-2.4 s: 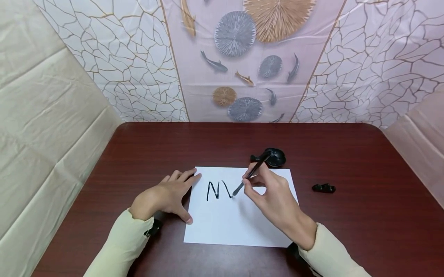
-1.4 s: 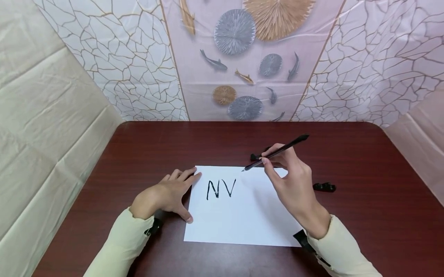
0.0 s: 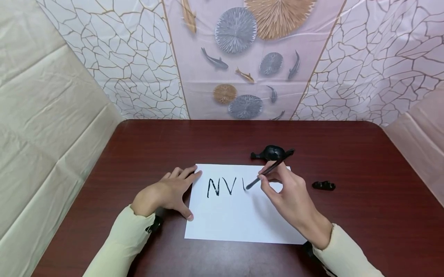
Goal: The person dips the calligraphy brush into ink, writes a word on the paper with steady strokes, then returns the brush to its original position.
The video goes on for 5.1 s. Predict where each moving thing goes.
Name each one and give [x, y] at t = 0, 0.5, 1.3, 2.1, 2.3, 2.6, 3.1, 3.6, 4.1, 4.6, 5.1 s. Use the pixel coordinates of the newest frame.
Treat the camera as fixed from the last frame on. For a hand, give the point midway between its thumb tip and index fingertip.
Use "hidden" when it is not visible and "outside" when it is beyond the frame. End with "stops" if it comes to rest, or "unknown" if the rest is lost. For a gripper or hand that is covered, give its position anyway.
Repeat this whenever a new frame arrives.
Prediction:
black calligraphy brush: [269, 170] [268, 175] [268, 172] [286, 156] [288, 157] [284, 161] [283, 165] [284, 172] [289, 159] [285, 161] [293, 161]
right hand: [266, 172] [266, 179] [263, 178] [278, 163] [280, 163] [277, 165] [275, 170] [277, 177] [281, 164] [278, 166] [286, 166]

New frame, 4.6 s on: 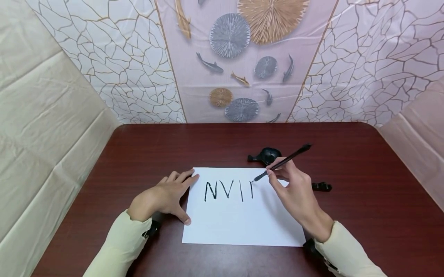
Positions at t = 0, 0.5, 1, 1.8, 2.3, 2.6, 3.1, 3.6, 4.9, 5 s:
black calligraphy brush: [281, 163] [289, 163] [295, 168] [283, 180] [302, 163] [305, 160] [306, 161] [301, 164] [313, 164] [315, 164]
right hand: [274, 168] [282, 168] [289, 172] [276, 184] [290, 169] [294, 164] [295, 164] [293, 168] [304, 167] [304, 168]

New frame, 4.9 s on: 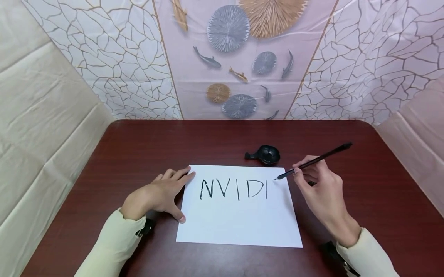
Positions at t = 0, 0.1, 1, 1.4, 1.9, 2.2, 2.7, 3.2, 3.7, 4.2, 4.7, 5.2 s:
black calligraphy brush: [312, 162] [313, 162] [307, 181] [317, 165] [314, 166] [315, 168] [313, 169] [320, 160] [320, 162] [318, 165] [325, 166] [346, 168]
right hand: [302, 166] [302, 166] [297, 185] [304, 169] [303, 170] [307, 174] [308, 178] [311, 171] [307, 168] [307, 171] [315, 170] [324, 168]

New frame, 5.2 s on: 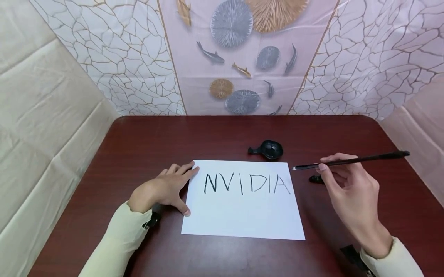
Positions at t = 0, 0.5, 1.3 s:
black calligraphy brush: [350, 162] [352, 180] [329, 204]
right hand: [327, 161] [333, 170] [335, 203]

